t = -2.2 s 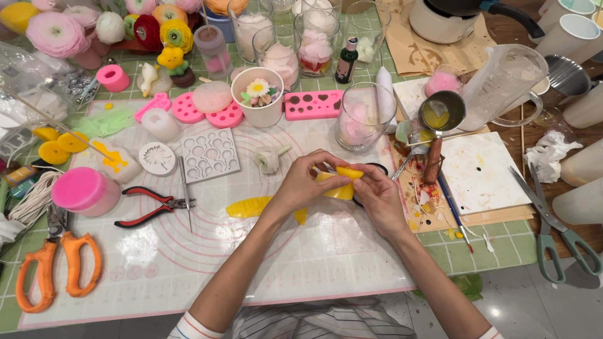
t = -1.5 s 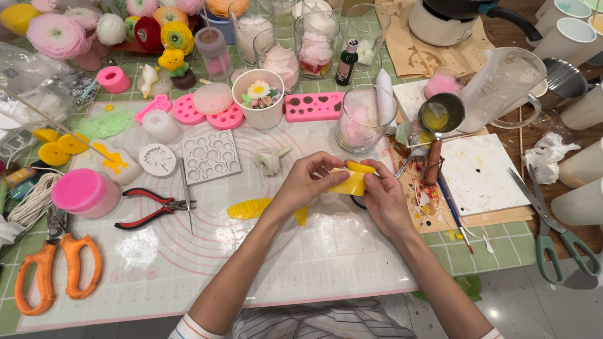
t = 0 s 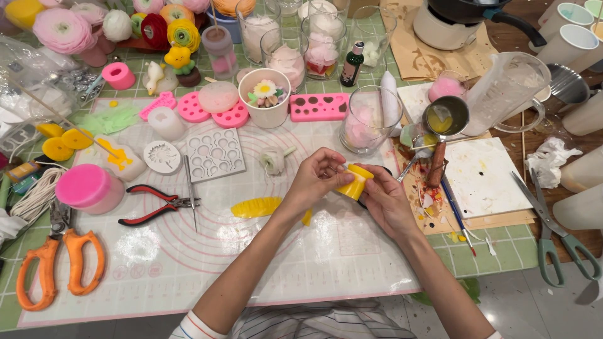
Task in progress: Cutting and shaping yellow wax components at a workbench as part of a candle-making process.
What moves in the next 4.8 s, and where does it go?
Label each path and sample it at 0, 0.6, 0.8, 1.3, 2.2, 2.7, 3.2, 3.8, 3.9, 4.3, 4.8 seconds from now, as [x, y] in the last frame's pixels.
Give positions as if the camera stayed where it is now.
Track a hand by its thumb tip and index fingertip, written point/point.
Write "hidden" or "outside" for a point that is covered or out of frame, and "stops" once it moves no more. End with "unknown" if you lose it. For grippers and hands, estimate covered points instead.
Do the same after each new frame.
yellow wax-wrapped light with round cap: [355, 182] [353, 184] [353, 185] [353, 186] [354, 180] [358, 177] [359, 180] [364, 181] [365, 180] [363, 183] [395, 170]
left hand: [351, 177]/[344, 163] [350, 180]/[345, 163] [350, 181]/[347, 163] [351, 182]/[347, 163] [348, 174]/[345, 160] [349, 174]/[345, 153] [354, 180]/[350, 157] [360, 179]/[355, 159] [361, 180]/[356, 160] [358, 176]/[354, 158] [350, 169]/[365, 179]
right hand: [371, 180]/[360, 167] [365, 185]/[359, 168] [365, 183]/[358, 167] [364, 184]/[359, 168] [365, 179]/[357, 162] [365, 180]/[360, 160] [367, 182]/[362, 163] [369, 180]/[365, 165] [370, 179]/[366, 166] [366, 182]/[362, 165] [402, 171]/[404, 156]

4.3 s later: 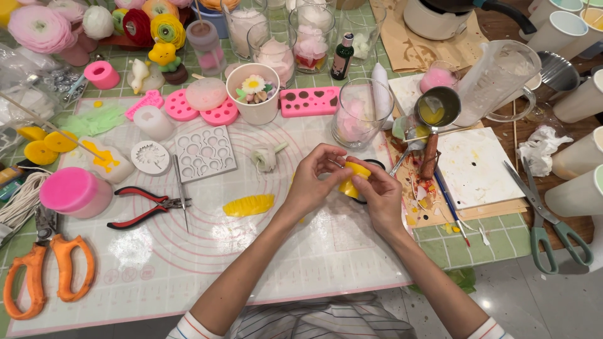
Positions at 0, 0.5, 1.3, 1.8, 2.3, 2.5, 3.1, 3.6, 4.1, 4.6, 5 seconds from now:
yellow wax-wrapped light with round cap: [354, 178] [386, 164] [370, 168] [365, 170] stops
left hand: [349, 171]/[345, 154] [341, 164]/[356, 175] [354, 177]/[355, 174] [350, 176]/[351, 176] [353, 178]/[351, 172] stops
right hand: [357, 177]/[353, 160] [393, 165]/[394, 150] [368, 177]/[379, 149] [363, 178]/[375, 152] [362, 180]/[376, 153] [361, 180]/[374, 154] [364, 180]/[374, 151] [367, 178]/[378, 154] stops

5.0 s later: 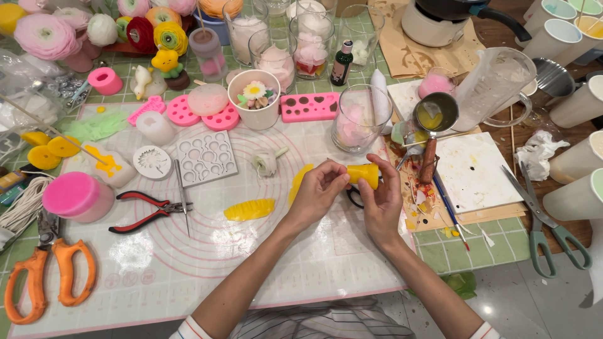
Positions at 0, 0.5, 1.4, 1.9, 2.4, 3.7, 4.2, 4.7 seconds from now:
yellow wax-wrapped light with round cap: [364, 175] [362, 175] [360, 175] [359, 175] [361, 172] [338, 187] [338, 187] [344, 175]
left hand: [347, 178]/[349, 176] [348, 179]/[348, 175] [349, 180]/[348, 177] [347, 178]/[344, 177] [343, 172]/[343, 163] [327, 162]/[323, 162] [342, 186]/[345, 162] [333, 171]/[340, 158]
right hand: [362, 182]/[375, 159] [360, 182]/[375, 159] [359, 183]/[373, 158] [359, 183]/[370, 160] [369, 176]/[370, 158] [332, 204]/[330, 169] [361, 189]/[353, 177] [355, 171]/[342, 147]

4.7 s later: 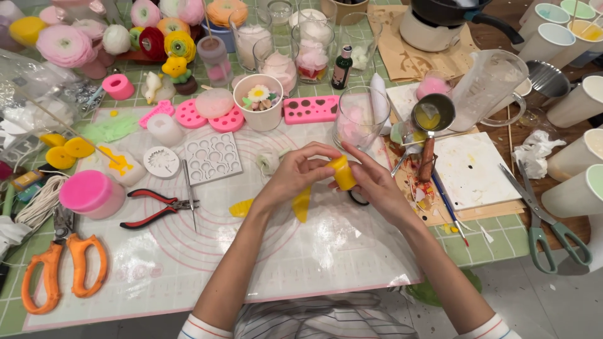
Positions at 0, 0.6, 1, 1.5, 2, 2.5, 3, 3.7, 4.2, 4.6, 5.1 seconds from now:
yellow wax-wrapped light with round cap: [343, 173] [323, 166] [323, 166] [319, 168] [314, 169] [315, 169] [313, 170] [316, 173] [317, 175] [318, 175] [318, 169]
left hand: [332, 169]/[339, 157] [317, 159]/[324, 150] [318, 160]/[325, 151] [314, 160]/[320, 156] [315, 162]/[318, 156] [313, 160]/[320, 154] [311, 161]/[315, 154] [312, 163]/[320, 158] [316, 171]/[321, 161] [316, 168]/[322, 161] [314, 162]/[319, 156]
right hand: [353, 169]/[342, 147] [330, 159]/[320, 145] [329, 160]/[321, 147] [331, 160]/[319, 149] [325, 162]/[317, 151] [327, 164]/[319, 151] [326, 162]/[317, 153] [326, 165]/[316, 157] [325, 167]/[317, 159] [326, 169]/[319, 157] [328, 163]/[321, 154]

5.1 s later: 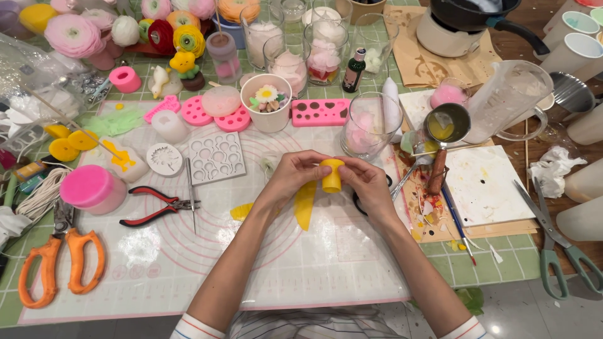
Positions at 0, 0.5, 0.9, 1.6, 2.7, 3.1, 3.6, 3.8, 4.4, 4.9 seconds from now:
yellow wax-wrapped light with round cap: [332, 175] [331, 176] [331, 174] [332, 184] [341, 166] [343, 167] [342, 166] [344, 165] [359, 158] [361, 163]
right hand: [342, 170]/[335, 159] [342, 174]/[337, 159] [343, 173]/[338, 157] [343, 167]/[329, 167] [357, 160]/[335, 157] [352, 164]/[334, 155] [353, 163]/[334, 158] [357, 162]/[336, 156] [370, 160]/[360, 137] [370, 161]/[362, 142]

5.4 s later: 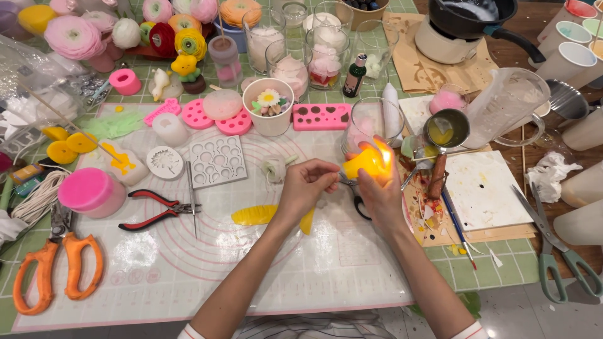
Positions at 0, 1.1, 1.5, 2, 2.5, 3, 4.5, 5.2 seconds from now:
yellow wax-wrapped light with round cap: [366, 165] [355, 166] [352, 168] [347, 173] [343, 178] [342, 179] [343, 175] [345, 170]
left hand: [334, 175]/[337, 170] [338, 174]/[338, 171] [336, 172]/[337, 171] [327, 170]/[328, 166] [337, 177]/[339, 174] [338, 175]/[339, 171] [330, 183]/[328, 177] [331, 168]/[327, 166]
right hand: [359, 171]/[373, 138] [362, 166]/[353, 147] [360, 168]/[353, 150] [364, 159]/[336, 169] [356, 161]/[338, 184] [352, 163]/[338, 185] [353, 166]/[334, 169] [354, 168]/[341, 160]

